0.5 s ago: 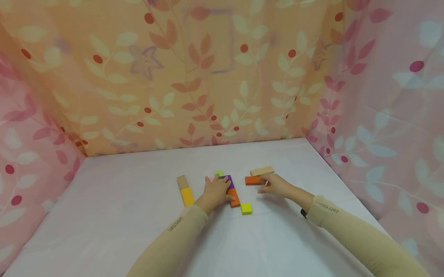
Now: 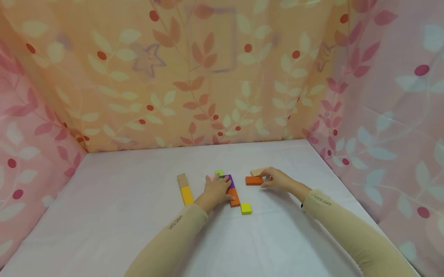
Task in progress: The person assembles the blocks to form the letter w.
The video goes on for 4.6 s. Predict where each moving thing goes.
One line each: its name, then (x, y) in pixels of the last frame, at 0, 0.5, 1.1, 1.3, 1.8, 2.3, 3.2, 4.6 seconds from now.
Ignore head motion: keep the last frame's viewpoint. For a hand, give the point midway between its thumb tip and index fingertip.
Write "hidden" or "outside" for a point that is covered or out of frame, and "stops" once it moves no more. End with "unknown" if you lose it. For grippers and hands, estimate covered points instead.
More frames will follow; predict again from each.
plain wooden rectangular block: (259, 172) (258, 172) (261, 172) (262, 172) (266, 168) (259, 190) (255, 192) (255, 194)
right hand: (260, 182) (257, 182) (261, 176) (266, 171) (271, 167) (259, 181) (251, 188) (256, 168)

